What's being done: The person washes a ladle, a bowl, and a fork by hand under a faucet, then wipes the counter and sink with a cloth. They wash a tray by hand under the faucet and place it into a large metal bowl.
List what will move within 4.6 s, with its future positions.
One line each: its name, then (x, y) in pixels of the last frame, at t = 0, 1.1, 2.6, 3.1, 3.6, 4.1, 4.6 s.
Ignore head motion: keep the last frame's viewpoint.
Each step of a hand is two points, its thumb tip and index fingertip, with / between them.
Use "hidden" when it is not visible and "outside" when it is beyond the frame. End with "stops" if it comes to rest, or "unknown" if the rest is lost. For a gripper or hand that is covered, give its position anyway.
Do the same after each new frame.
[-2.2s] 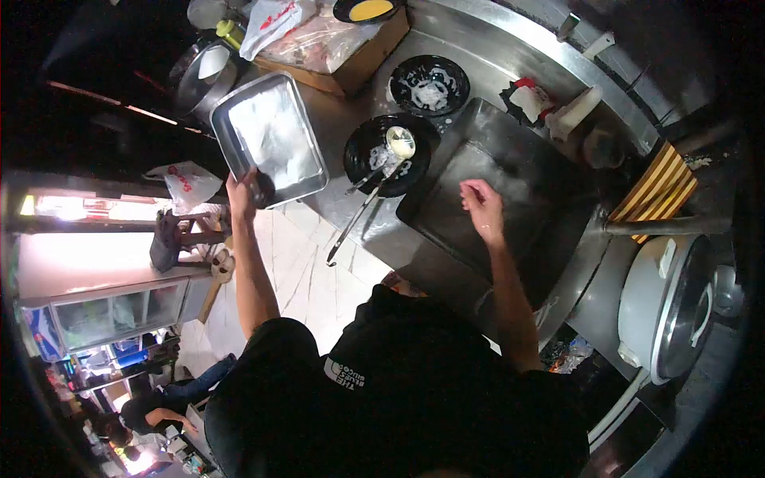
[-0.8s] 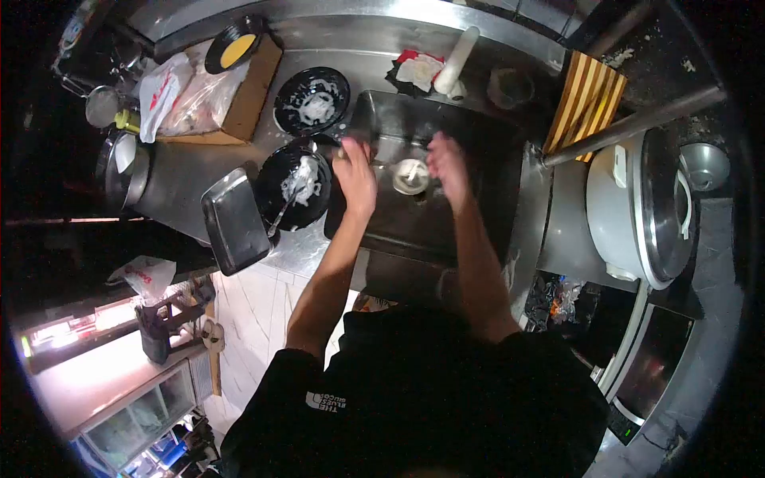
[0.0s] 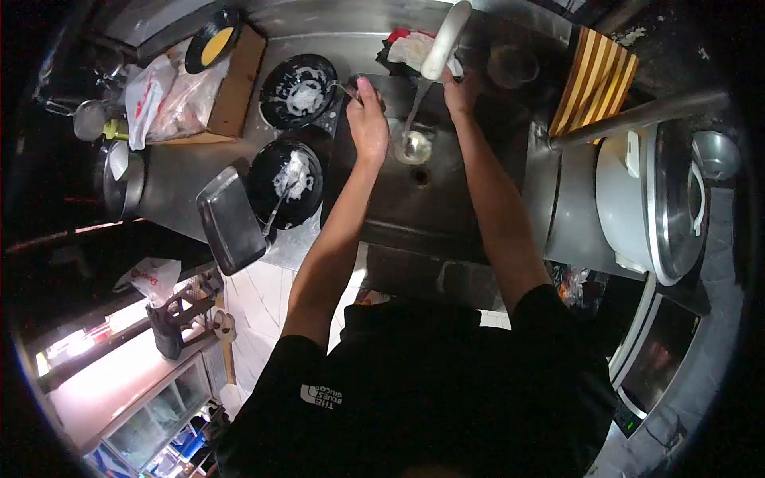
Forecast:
long metal ladle: (374, 117) (386, 189) (416, 146) (445, 131) (392, 166) (373, 185) (378, 180)
left hand: (362, 77)/(376, 104) (357, 191)/(375, 192) (404, 154)/(400, 156) (421, 137)/(412, 135) (391, 174)/(377, 175) (368, 193)/(362, 192) (373, 197)/(365, 193)
right hand: (446, 63)/(461, 61) (416, 135)/(420, 146) (440, 116)/(441, 114) (484, 105)/(488, 101) (431, 122)/(431, 136) (402, 148)/(396, 145) (401, 144)/(403, 132)

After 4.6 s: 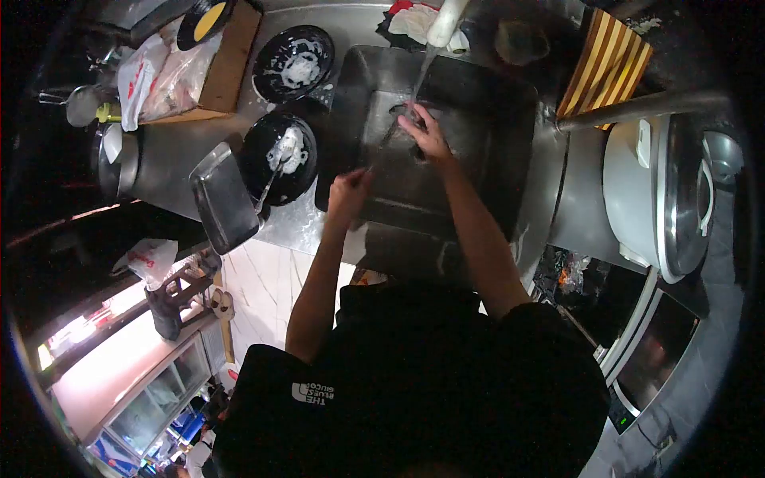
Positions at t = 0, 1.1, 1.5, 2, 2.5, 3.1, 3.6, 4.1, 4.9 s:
long metal ladle: (377, 155) (381, 173) (376, 172) (392, 166) (386, 176) (435, 120) (491, 117) (482, 128) (479, 133)
left hand: (370, 172)/(363, 168) (367, 190)/(371, 178) (366, 194)/(367, 190) (378, 193)/(375, 197) (362, 188)/(369, 175) (353, 128)/(360, 123) (397, 98)/(412, 98) (409, 106)/(415, 107) (418, 100)/(423, 100)
right hand: (401, 118)/(404, 105) (396, 100)/(391, 112) (402, 118)/(406, 115) (398, 143)/(402, 135) (419, 142)/(426, 134) (499, 116)/(505, 95) (535, 136)/(552, 96) (513, 151)/(535, 110) (496, 171)/(526, 132)

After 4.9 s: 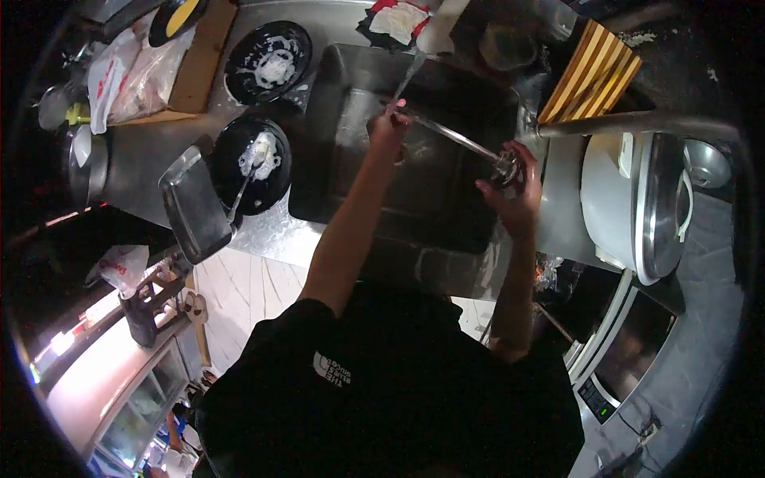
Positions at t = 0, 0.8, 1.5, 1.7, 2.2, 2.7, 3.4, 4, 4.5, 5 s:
long metal ladle: (460, 140) (498, 172) (374, 150) (359, 159) (352, 184) (348, 183) (363, 190) (217, 251) (208, 239) (212, 242)
black bowl: (268, 62) (268, 62) (268, 62) (268, 62) (268, 62) (268, 62) (268, 62) (268, 62) (268, 63) (341, 88)
white faucet handle: (444, 45) (444, 45) (444, 45) (444, 45) (444, 45) (444, 45) (431, 50) (428, 39) (428, 39) (435, 40)
left hand: (397, 103)/(402, 103) (382, 48)/(393, 51) (353, 187)/(354, 181) (348, 183)/(345, 179) (352, 219)/(350, 207) (342, 234)/(333, 206) (350, 226)/(355, 213) (217, 307)/(219, 302) (218, 278)/(211, 270) (309, 201)/(290, 167)
right hand: (479, 183)/(511, 144) (513, 222)/(558, 196) (403, 134)/(401, 123) (372, 145)/(369, 141) (379, 132)/(374, 134) (378, 106)/(375, 114) (429, 40)/(448, 29) (434, 87)/(429, 81) (287, 67)/(301, 72) (379, 120)/(375, 127)

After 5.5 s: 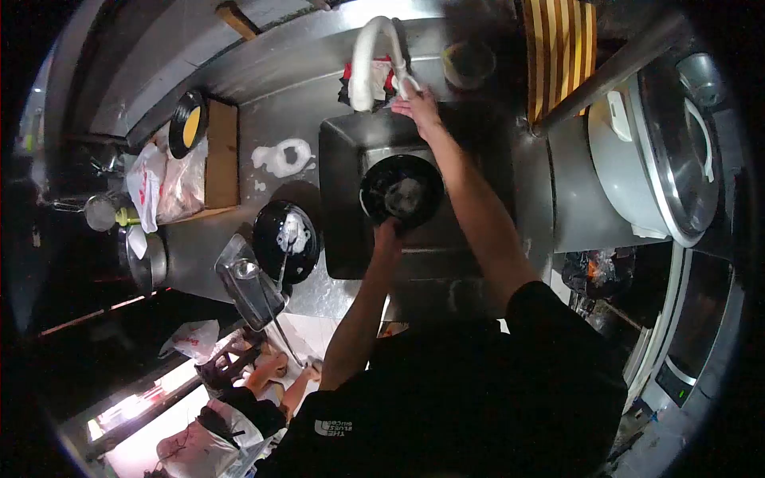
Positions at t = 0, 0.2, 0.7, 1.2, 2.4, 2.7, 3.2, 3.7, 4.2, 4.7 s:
black bowl: (400, 192) (399, 188) (397, 177) (400, 179) (399, 177) (385, 178) (409, 195) (397, 176) (391, 168) (398, 181)
left hand: (397, 214)/(398, 209) (394, 208)/(399, 203) (375, 165)/(390, 165) (355, 153)/(374, 152) (379, 171)/(388, 173) (349, 181)/(358, 172) (370, 185)/(392, 188) (368, 177)/(368, 177) (361, 173)/(359, 161) (383, 188)/(397, 183)
right hand: (408, 76)/(405, 82) (404, 99)/(432, 75) (397, 193)/(414, 153) (410, 143)/(411, 143) (388, 193)/(387, 182) (383, 178)/(379, 173) (395, 187)/(396, 180) (393, 174)/(389, 166) (413, 178)/(409, 165) (414, 179)/(420, 154)

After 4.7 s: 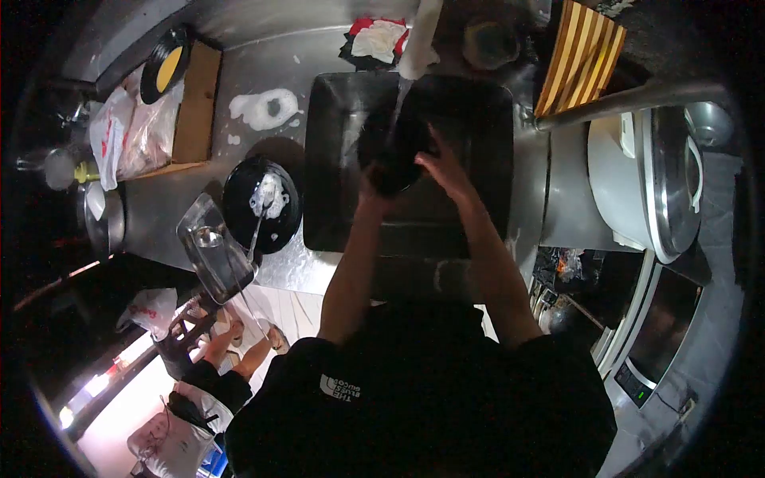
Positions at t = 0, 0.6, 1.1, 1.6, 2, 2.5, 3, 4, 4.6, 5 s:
black bowl: (393, 151) (363, 158) (321, 229) (200, 271) (213, 265) (214, 256) (210, 257) (208, 243) stops
metal fork: (256, 232) (256, 232) (256, 232) (261, 240) (295, 220) (345, 191) (401, 162) (385, 138) (387, 143) (381, 107)
white faucet handle: (430, 56) (421, 69) (404, 51) (404, 51) (404, 51) (419, 54) stops
left hand: (374, 156)/(388, 153) (387, 178)/(360, 138) (311, 270)/(271, 244) (194, 302)/(198, 286) (206, 292)/(214, 280) (210, 286)/(210, 279) (213, 284)/(207, 281) (202, 284)/(194, 281) (391, 137)/(393, 129) (370, 67)/(373, 78)
right hand: (414, 151)/(422, 126) (404, 67)/(430, 46) (384, 119)/(383, 113) (261, 228)/(264, 224) (434, 72)/(436, 72) (426, 64)/(430, 56) (393, 111)/(382, 123) (385, 128)/(373, 131) (397, 142)/(392, 140) (394, 120)/(389, 119)

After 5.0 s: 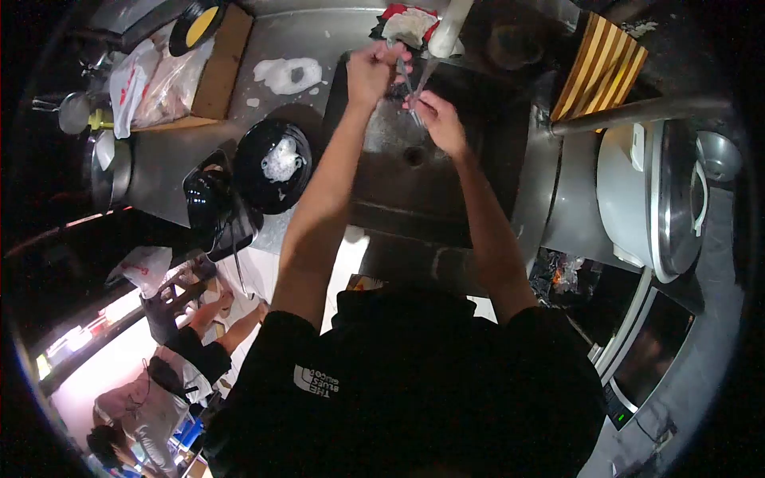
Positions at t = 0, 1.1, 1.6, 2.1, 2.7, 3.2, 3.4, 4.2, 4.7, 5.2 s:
black bowl: (273, 166) (273, 166) (273, 166) (273, 166) (273, 166) (279, 162) (298, 155) (403, 138) (418, 136) (418, 120)
metal fork: (406, 84) (420, 106) (405, 141) (401, 138) (298, 189) (206, 216) (181, 222) stops
white faucet handle: (455, 48) (455, 48) hidden hidden (439, 53) (450, 45) stops
left hand: (401, 45)/(402, 56) (396, 101)/(398, 116) (400, 143)/(407, 148) (398, 146)/(400, 140) (312, 204)/(314, 192) (205, 235)/(202, 229) (231, 216)/(216, 204) (382, 154)/(380, 147) (402, 107)/(416, 111) (372, 81)/(390, 93)
right hand: (416, 99)/(411, 98) (441, 109)/(438, 110) (406, 110)/(404, 119) (409, 109)/(401, 107) (446, 52)/(447, 43) (303, 152)/(307, 147) (334, 149)/(337, 140) (437, 96)/(453, 88) (415, 151)/(441, 117) (458, 115)/(458, 102)

